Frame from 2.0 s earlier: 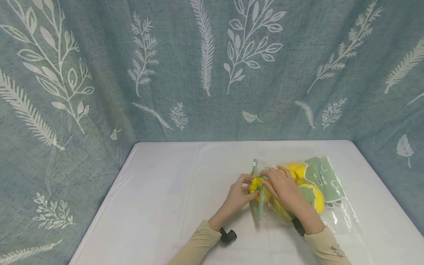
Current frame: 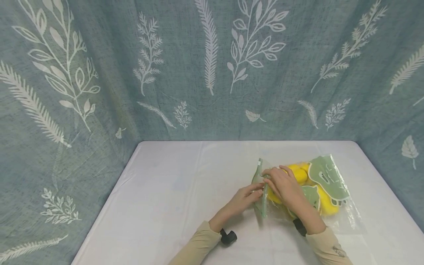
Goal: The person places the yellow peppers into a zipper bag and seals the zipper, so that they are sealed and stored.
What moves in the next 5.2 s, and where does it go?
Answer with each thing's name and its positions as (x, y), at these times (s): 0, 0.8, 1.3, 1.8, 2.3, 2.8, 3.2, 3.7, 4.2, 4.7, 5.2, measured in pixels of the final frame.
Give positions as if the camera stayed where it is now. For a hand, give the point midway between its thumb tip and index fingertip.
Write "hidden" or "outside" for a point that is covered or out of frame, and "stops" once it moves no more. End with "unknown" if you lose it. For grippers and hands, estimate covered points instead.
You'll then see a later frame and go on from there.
left hand: (255, 185) (260, 196) (258, 200) (255, 205) (251, 212) (251, 210) (250, 206) (251, 206) (254, 209) (253, 202) (249, 183)
right hand: (253, 175) (252, 176) (252, 176) (256, 173) (257, 166) (254, 160) (249, 160) (248, 159) (250, 155) stops

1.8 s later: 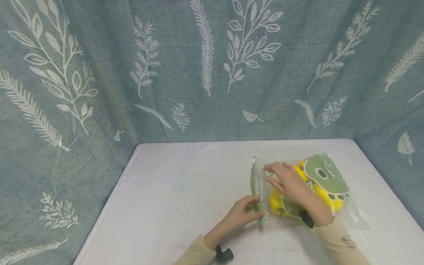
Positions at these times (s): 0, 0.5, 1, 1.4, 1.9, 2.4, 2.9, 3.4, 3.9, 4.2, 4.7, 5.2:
left hand: (254, 204) (250, 211) (250, 209) (249, 206) (250, 206) (253, 208) (252, 202) (248, 182) (249, 173) (248, 168) (248, 161) (248, 159)
right hand: (255, 172) (255, 165) (252, 160) (247, 159) (247, 159) (248, 155) stops

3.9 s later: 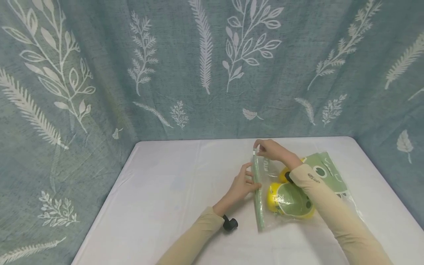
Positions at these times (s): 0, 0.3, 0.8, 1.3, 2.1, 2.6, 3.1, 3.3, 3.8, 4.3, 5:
left hand: (247, 172) (247, 166) (247, 160) (246, 157) (245, 158) (247, 160) (247, 164) (247, 165) (248, 170) (247, 173) (247, 177)

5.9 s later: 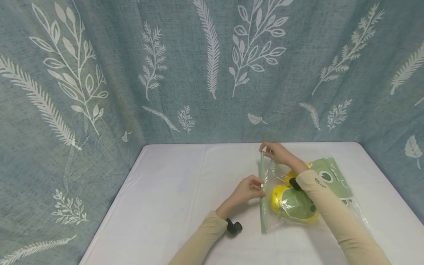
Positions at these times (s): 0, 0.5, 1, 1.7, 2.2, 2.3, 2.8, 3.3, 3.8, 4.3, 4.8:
left hand: (254, 187) (255, 189) (256, 194) (257, 202) (257, 207) (257, 208) (256, 215) (256, 221) (256, 221) (253, 211) (247, 193)

